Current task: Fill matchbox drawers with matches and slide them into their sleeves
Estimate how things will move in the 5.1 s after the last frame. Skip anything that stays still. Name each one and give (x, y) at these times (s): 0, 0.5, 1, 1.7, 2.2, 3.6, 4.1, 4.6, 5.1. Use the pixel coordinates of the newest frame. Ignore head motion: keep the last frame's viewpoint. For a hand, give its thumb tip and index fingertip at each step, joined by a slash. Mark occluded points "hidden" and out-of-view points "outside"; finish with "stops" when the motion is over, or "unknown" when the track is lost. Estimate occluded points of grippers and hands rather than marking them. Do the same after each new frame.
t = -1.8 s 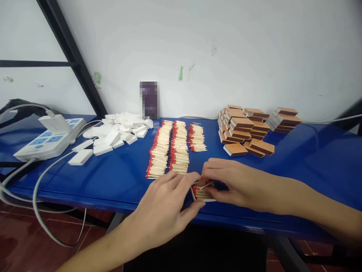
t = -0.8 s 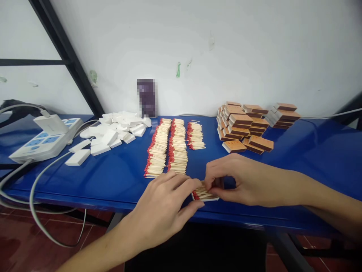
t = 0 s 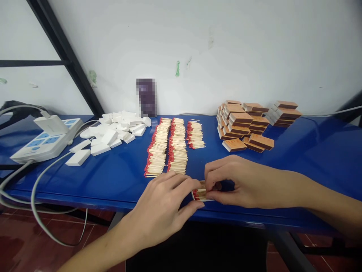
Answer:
left hand: (201, 202)/(201, 192) (201, 202)/(201, 197) (201, 203)/(199, 201) (201, 202)/(203, 194) stops
right hand: (208, 197)/(213, 201) (208, 187)/(211, 189) (209, 190)/(213, 191) (203, 147)/(201, 149) (206, 154)/(206, 156) (207, 156)/(207, 159) (209, 154)/(201, 155) (207, 154)/(198, 156) (207, 154)/(196, 156)

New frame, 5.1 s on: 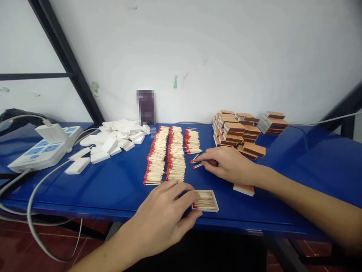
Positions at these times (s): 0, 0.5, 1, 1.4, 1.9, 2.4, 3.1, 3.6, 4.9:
right hand: (205, 162)/(195, 163) (204, 156)/(196, 158) (203, 159)/(194, 159) (200, 156)/(191, 157) (197, 158)/(196, 162) (198, 160)/(199, 165) (197, 165)/(198, 166) (201, 158)/(194, 155) (200, 157)/(195, 158)

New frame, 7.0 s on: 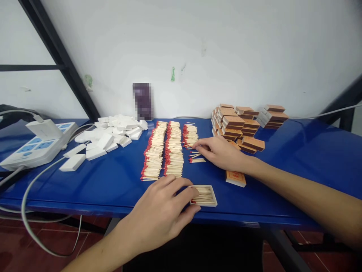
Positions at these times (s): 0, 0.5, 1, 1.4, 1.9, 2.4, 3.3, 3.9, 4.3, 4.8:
white matchbox drawer: (203, 196) (204, 196) (204, 196) (203, 196) (203, 196) (204, 196) (196, 188) (198, 191) stops
orange matchbox sleeve: (236, 177) (241, 179) (240, 180) stops
small bunch of red-tipped matches: (197, 159) (198, 158) (197, 158) (197, 158) (197, 157) (197, 159) (197, 163) (198, 186) (198, 191) (199, 191)
left hand: (196, 206)/(198, 200) (197, 205)/(200, 198) (198, 206)/(199, 200) (198, 205)/(199, 199) (198, 206)/(200, 198) (198, 206)/(201, 198) (191, 196)/(192, 174) (194, 200)/(199, 186) (195, 200)/(199, 189) (195, 201)/(198, 192)
right hand: (197, 147)/(190, 151) (201, 151)/(201, 157) (209, 156)/(200, 159) (207, 155)/(199, 155) (206, 156)/(197, 158) (198, 161)/(193, 157) (197, 165)/(202, 169) (204, 186)/(206, 186) (202, 193)/(205, 198) (209, 192)/(212, 196)

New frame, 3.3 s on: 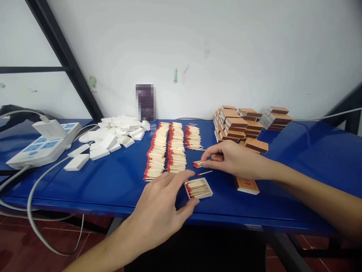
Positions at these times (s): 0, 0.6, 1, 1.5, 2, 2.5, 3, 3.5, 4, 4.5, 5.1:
white matchbox drawer: (199, 189) (201, 192) (201, 193) (202, 193) (201, 193) (203, 194) (203, 194) (204, 196) (204, 196) (199, 191) (201, 192)
small bunch of red-tipped matches: (200, 164) (201, 188) (201, 192) (202, 192) (201, 193) (203, 194) hidden hidden hidden hidden hidden
few red-tipped matches: hidden (200, 164) (200, 164) (200, 164) (200, 164) (200, 164) (200, 164) (201, 165) (202, 168) (200, 180) (200, 189)
left hand: (194, 197)/(195, 176) (197, 201)/(202, 187) (197, 201)/(202, 190) (197, 203)/(200, 193) (196, 202)/(199, 187) (196, 202)/(205, 199) (197, 203)/(200, 191) (197, 204)/(199, 201) (196, 205)/(204, 195) (194, 200)/(197, 173) (198, 202)/(201, 188)
right hand: (200, 166)/(205, 170) (207, 187)/(208, 187) (205, 194)/(208, 199) (212, 193)/(215, 198) (212, 193)/(217, 198) (211, 194)/(215, 199) (213, 182)/(216, 176) (203, 168)/(202, 164) (203, 167)/(210, 171) (205, 181)/(208, 183) (206, 194)/(208, 195)

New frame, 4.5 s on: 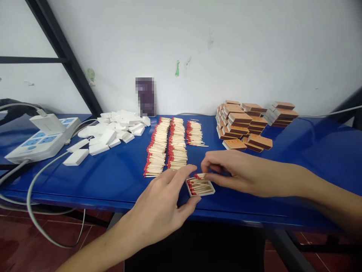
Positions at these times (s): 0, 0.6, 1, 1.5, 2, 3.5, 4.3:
few red-tipped matches: (201, 176) (201, 185) (201, 186) (201, 186) (202, 186) hidden hidden
left hand: (194, 196)/(198, 169) (198, 198)/(202, 184) (197, 199)/(200, 187) (198, 199)/(201, 192) (198, 200)/(202, 194) (197, 200)/(204, 184) (197, 201)/(203, 187)
right hand: (206, 177)/(209, 179) (207, 190)/(209, 192) (208, 192)/(212, 196) (205, 190)/(214, 191) (204, 184)/(207, 185) (205, 145)/(201, 147) (205, 145)/(197, 145)

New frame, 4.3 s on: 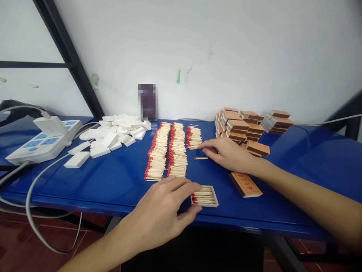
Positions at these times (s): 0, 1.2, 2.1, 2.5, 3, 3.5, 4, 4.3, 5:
right hand: (205, 150)/(197, 150) (202, 151)/(199, 152) (203, 153)/(203, 156) (205, 154)/(200, 156) (206, 156)/(196, 158) (208, 156)/(199, 159) (207, 156)/(196, 158) (206, 157)/(194, 158) (207, 156)/(195, 155)

